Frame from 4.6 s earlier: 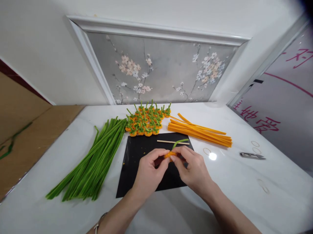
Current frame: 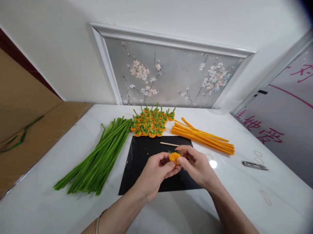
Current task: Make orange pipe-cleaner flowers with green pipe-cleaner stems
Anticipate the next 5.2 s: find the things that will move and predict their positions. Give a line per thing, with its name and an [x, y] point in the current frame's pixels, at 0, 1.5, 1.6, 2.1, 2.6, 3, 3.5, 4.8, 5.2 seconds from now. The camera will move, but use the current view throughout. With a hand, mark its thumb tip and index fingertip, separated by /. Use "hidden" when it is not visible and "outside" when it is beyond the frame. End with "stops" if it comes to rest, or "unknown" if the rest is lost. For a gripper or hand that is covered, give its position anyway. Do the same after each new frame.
orange pipe-cleaner flower with green stem: [175, 157] [177, 153] [177, 155] [177, 152] [175, 151] [173, 150] [172, 154] [175, 157] [174, 153]
left hand: [178, 161]/[179, 159] [179, 162]/[176, 146] [178, 162]/[179, 151] [177, 158]/[176, 149] [174, 152]/[170, 144] [176, 156]/[170, 150] [172, 153]/[172, 147] [174, 162]/[177, 153] [175, 160]/[174, 150]
right hand: [178, 157]/[176, 152] [182, 149]/[178, 152] [181, 150]/[177, 152] [183, 147]/[176, 151] [182, 149]/[175, 147] [179, 152]/[176, 148] [177, 155]/[173, 155] [178, 152]/[177, 156] [183, 147]/[175, 151]

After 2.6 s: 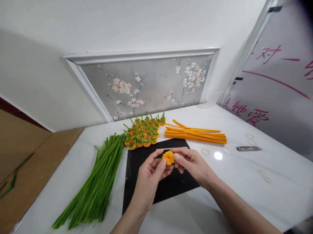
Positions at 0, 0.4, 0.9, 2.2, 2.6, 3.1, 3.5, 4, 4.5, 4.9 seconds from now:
orange pipe-cleaner flower with green stem: [168, 158] [166, 157] [167, 161] [169, 163] [168, 160] [163, 158] [163, 162] [165, 164] stops
left hand: [167, 159]/[164, 151] [170, 162]/[164, 158] [166, 160]/[166, 154] [170, 168]/[171, 159] [170, 166]/[168, 157] [168, 164]/[165, 152] [165, 170]/[164, 158] [168, 164]/[168, 159] [171, 164]/[170, 161] [170, 163]/[168, 161]
right hand: [173, 154]/[169, 153] [171, 158]/[170, 154] [171, 161]/[168, 161] [171, 158]/[172, 162] [174, 152]/[169, 157] [176, 154]/[170, 153] [176, 155]/[171, 154] [180, 159]/[168, 157] [178, 157]/[171, 158] [175, 162]/[171, 163]

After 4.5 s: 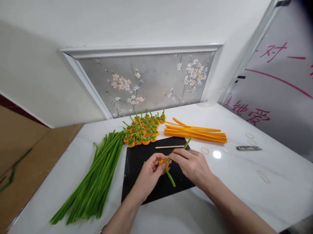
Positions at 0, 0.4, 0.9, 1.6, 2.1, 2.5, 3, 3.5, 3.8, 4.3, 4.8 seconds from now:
orange pipe-cleaner flower with green stem: [165, 163] [165, 163] [166, 164] [168, 174] [168, 172] [166, 169] [168, 168] [170, 172] [163, 162] [166, 162] [166, 163]
left hand: [170, 162]/[168, 160] [169, 161]/[166, 160] [168, 161]/[170, 159] [173, 166]/[176, 166] [166, 169]/[174, 159] [168, 169]/[175, 164] [170, 166]/[173, 160] [174, 169]/[178, 163] [165, 159]/[166, 155] [163, 160]/[165, 160] [165, 162]/[168, 162]
right hand: [177, 156]/[170, 157] [174, 161]/[169, 161] [166, 164]/[168, 165] [170, 167]/[168, 173] [168, 162]/[173, 173] [175, 168]/[171, 173] [173, 159]/[172, 162] [172, 164]/[169, 170] [170, 162]/[170, 166] [168, 164]/[168, 164] [167, 163]/[170, 168]

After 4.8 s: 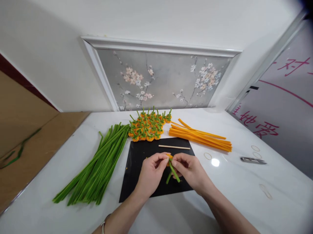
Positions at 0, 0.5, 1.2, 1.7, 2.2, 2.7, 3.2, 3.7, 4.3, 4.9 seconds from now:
orange pipe-cleaner flower with green stem: [170, 161] [170, 162] [170, 161] [171, 169] [172, 167] [171, 166] [170, 162] [171, 164] stops
left hand: [168, 159]/[171, 160] [172, 159]/[173, 162] [167, 161]/[174, 161] [171, 164]/[175, 166] [173, 161]/[173, 165] [172, 155]/[172, 159] [171, 158]/[173, 155] [171, 159]/[171, 159] [172, 160]/[171, 161] [171, 160]/[173, 161]
right hand: [171, 161]/[173, 166] [172, 160]/[171, 161] [172, 158]/[174, 167] [178, 165]/[172, 167] [174, 160]/[174, 163] [175, 159]/[170, 163] [171, 167]/[175, 165] [174, 166]/[176, 163] [173, 160]/[173, 161] [176, 165]/[176, 168]

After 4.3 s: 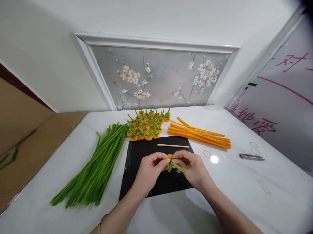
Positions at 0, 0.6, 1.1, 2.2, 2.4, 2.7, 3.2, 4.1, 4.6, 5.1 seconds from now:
orange pipe-cleaner flower with green stem: [171, 162] [171, 164] [169, 170] [168, 168] [168, 171] [169, 162] [169, 161] [171, 162] [169, 160] [171, 163]
left hand: [171, 159]/[170, 161] [170, 159]/[172, 160] [172, 161]/[171, 165] [172, 159]/[171, 164] [173, 162]/[171, 166] [169, 157]/[167, 160] [170, 158]/[167, 153] [165, 163]/[173, 164] [166, 161]/[170, 160] [169, 163]/[172, 162]
right hand: [172, 159]/[172, 160] [175, 164]/[175, 167] [172, 167]/[168, 171] [175, 162]/[171, 165] [172, 166]/[171, 169] [181, 152]/[178, 152] [175, 159]/[175, 163] [177, 165]/[174, 169] [171, 160]/[170, 160] [172, 162]/[170, 164]

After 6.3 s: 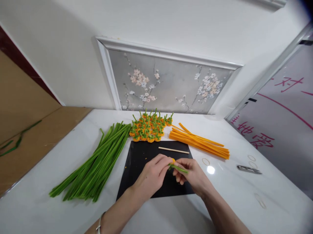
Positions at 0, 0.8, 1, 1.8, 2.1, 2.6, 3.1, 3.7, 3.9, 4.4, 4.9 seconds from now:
orange pipe-cleaner flower with green stem: [173, 164] [171, 167] [172, 168] [173, 162] [173, 160] [170, 158] [170, 163] [171, 166] [172, 162] [171, 158] [173, 163]
left hand: [167, 165]/[176, 163] [167, 167]/[175, 172] [171, 166]/[174, 171] [171, 162]/[171, 162] [171, 159]/[169, 160] [170, 161]/[173, 153] [170, 160]/[175, 156] [172, 158]/[176, 156] [173, 162]/[176, 152] [172, 160]/[174, 154] [173, 158]/[175, 156]
right hand: [172, 162]/[174, 171] [177, 165]/[175, 171] [180, 164]/[173, 169] [181, 162]/[176, 164] [182, 160]/[177, 161] [176, 163]/[172, 165] [175, 163]/[173, 164] [179, 166]/[167, 167] [182, 164]/[173, 163] [184, 160]/[179, 158] [179, 161]/[175, 163]

